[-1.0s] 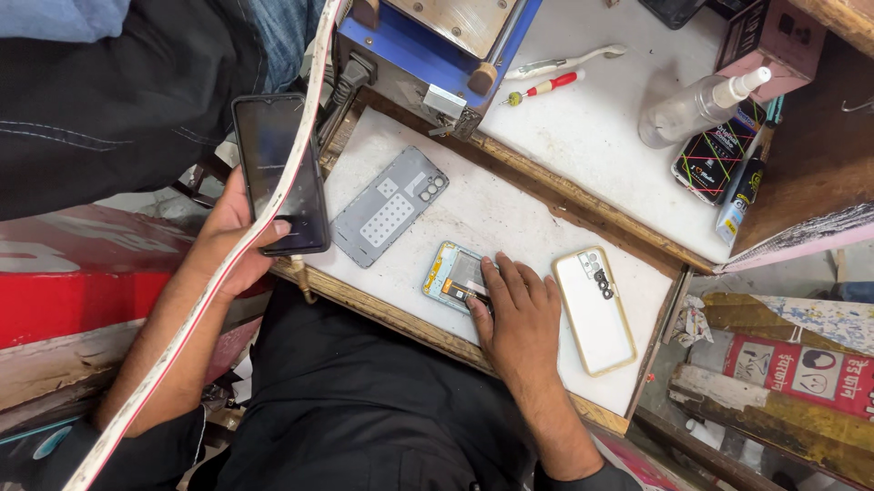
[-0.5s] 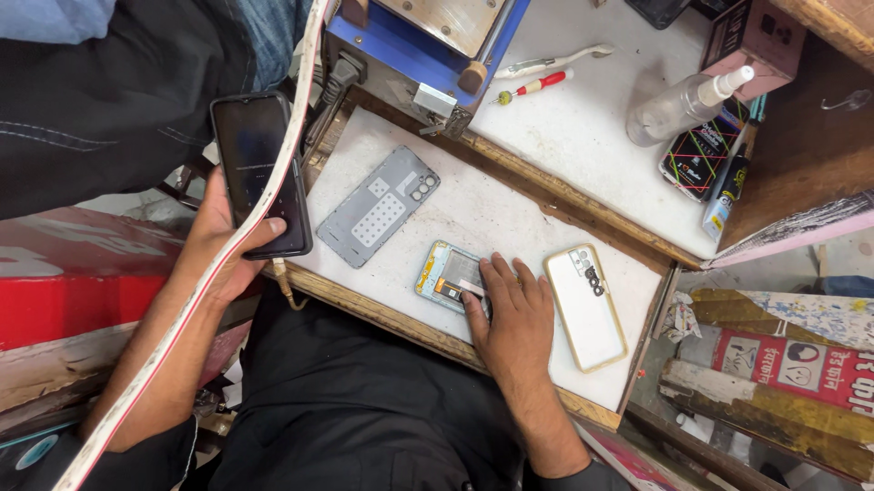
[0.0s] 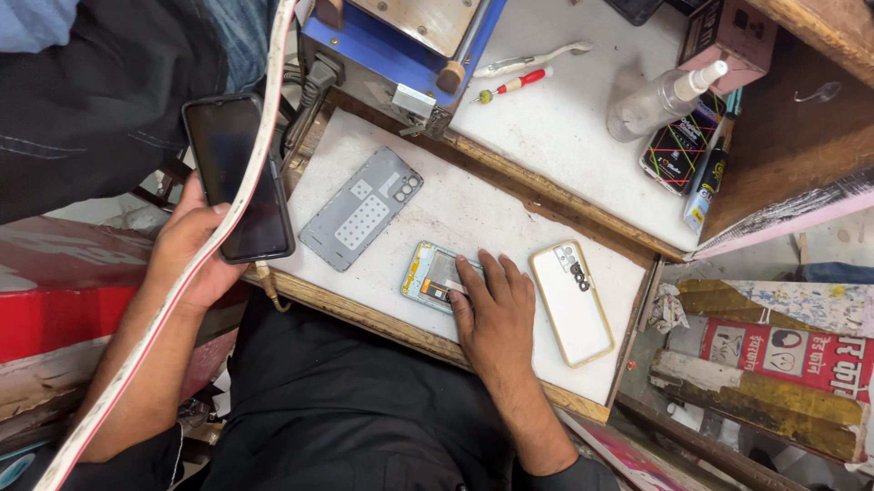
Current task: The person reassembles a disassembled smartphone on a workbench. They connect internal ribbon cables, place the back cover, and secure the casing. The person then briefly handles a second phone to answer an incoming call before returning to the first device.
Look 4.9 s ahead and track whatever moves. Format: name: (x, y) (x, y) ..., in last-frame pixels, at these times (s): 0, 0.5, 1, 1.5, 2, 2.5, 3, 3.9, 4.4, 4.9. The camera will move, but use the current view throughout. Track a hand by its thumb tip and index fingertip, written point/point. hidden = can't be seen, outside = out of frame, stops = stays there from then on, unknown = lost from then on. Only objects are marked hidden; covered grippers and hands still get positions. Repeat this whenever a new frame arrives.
black smartphone: (238, 179) (228, 189) (220, 188) (223, 189) (223, 189) (224, 188) (224, 189) (235, 197) stops
left hand: (237, 192)/(238, 129) (232, 197)/(247, 137) (182, 151)/(222, 144) (214, 178)/(228, 142) (225, 185)/(236, 142) (220, 179)/(234, 137) (220, 178)/(231, 138) (203, 155)/(241, 146) (206, 151)/(241, 147) (208, 147)/(246, 142)
right hand: (453, 295)/(463, 260) (452, 294)/(469, 262) (453, 292)/(474, 265) (453, 295)/(470, 262) (455, 295)/(472, 262) (455, 295)/(471, 260) (455, 295)/(470, 260) (457, 297)/(463, 262) (439, 254)/(439, 244) (512, 100)/(512, 74)

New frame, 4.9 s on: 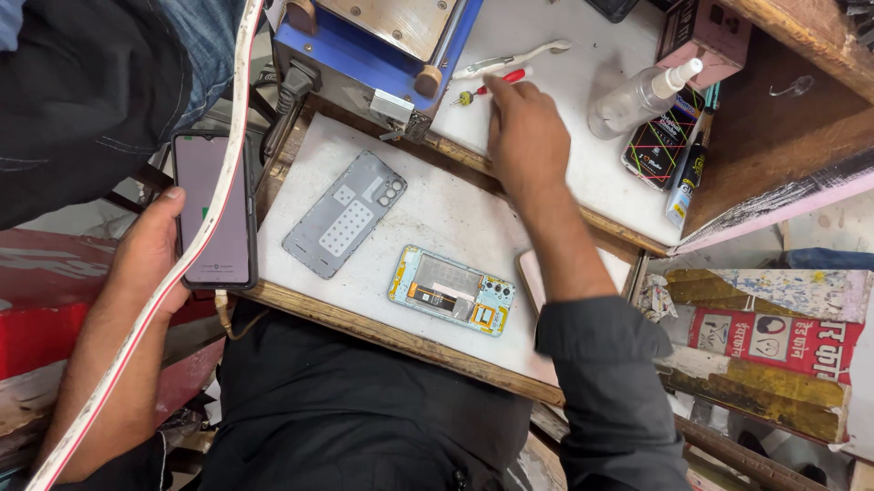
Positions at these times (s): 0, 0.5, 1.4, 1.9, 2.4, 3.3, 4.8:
black smartphone: (214, 209) (208, 207) (193, 211) (123, 264) (113, 272) (87, 275) (134, 273)
small red screwdriver: (497, 83) (544, 171) (459, 239) (460, 240) (445, 245) (435, 239) (434, 256)
left hand: (183, 163)/(223, 155) (180, 164)/(223, 161) (159, 162)/(216, 157) (65, 234)/(119, 208) (45, 241)/(92, 212) (18, 255)/(62, 226) (79, 258)/(115, 226)
right hand: (490, 104)/(490, 79) (534, 171)/(547, 146) (444, 248)/(481, 216) (446, 249)/(481, 216) (435, 255)/(467, 223) (432, 244)/(446, 224) (433, 255)/(440, 240)

